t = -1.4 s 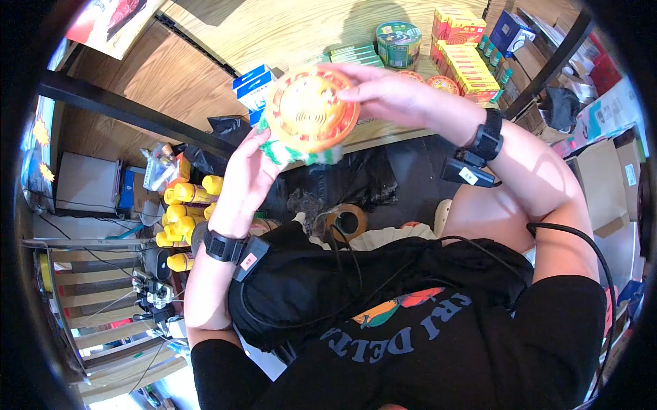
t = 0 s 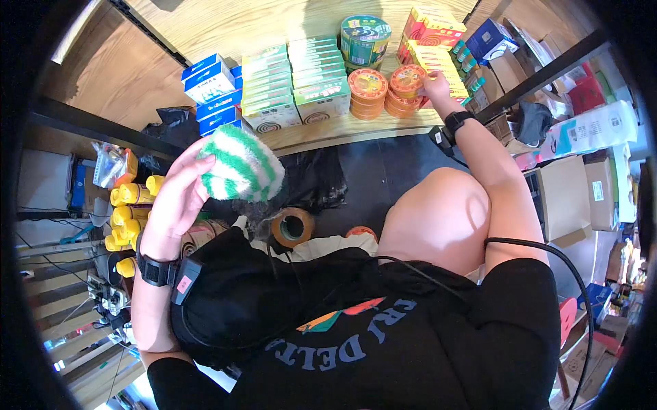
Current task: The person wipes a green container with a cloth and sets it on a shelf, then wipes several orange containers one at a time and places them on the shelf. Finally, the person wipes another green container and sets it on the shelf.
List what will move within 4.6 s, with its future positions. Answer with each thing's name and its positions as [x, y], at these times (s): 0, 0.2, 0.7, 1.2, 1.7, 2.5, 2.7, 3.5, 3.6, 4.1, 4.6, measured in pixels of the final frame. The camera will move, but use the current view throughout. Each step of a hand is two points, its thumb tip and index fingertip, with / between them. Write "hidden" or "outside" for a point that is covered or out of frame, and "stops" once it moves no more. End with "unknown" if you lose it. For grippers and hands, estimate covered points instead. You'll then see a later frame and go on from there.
green and white striped cloth: [239, 164] [239, 163] [234, 167] [228, 170] [215, 181] [189, 200] [199, 175] [223, 167] [236, 174] [179, 147] [228, 188]
round orange container: [360, 232] [360, 232] [360, 232] [360, 232] [360, 232] [332, 204] [284, 143] [240, 93] [214, 140] [235, 130] [280, 148]
left hand: [210, 158]/[225, 136] [211, 156]/[225, 136] [205, 159]/[221, 137] [201, 163]/[218, 141] [190, 164]/[205, 141] [166, 181]/[183, 158] [182, 170]/[194, 147] [196, 159]/[218, 139] [193, 157]/[218, 141] [148, 152]/[165, 133] [224, 187]/[238, 165]
right hand: [418, 73]/[425, 75] [412, 84]/[425, 77] [406, 101]/[414, 83] [408, 99]/[408, 85] [344, 212]/[337, 210] [331, 201]/[333, 196] [288, 139]/[294, 124] [261, 102]/[274, 63] [263, 139]/[231, 117] [289, 130]/[241, 131] [304, 126]/[280, 106]

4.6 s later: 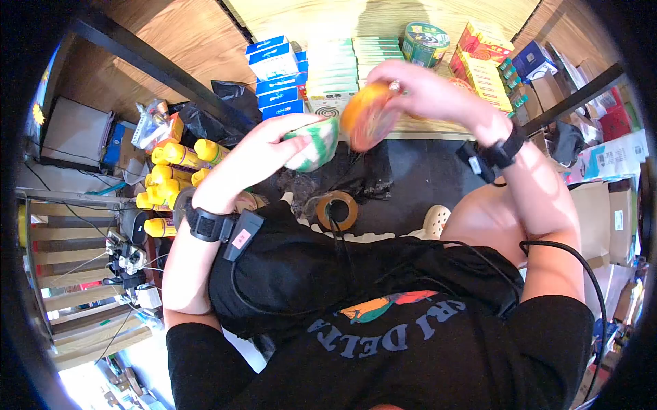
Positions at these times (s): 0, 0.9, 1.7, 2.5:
green and white striped cloth: [312, 143] [307, 145] [314, 146] [358, 91]
round orange container: [370, 116] [431, 83] [427, 80] [385, 118]
left hand: [310, 140]/[324, 125] [304, 140]/[316, 125] [307, 140]/[319, 127] [244, 99]/[235, 70]
right hand: [388, 104]/[370, 82] [436, 96]/[432, 93] [422, 93]/[420, 108] [352, 69]/[343, 68]

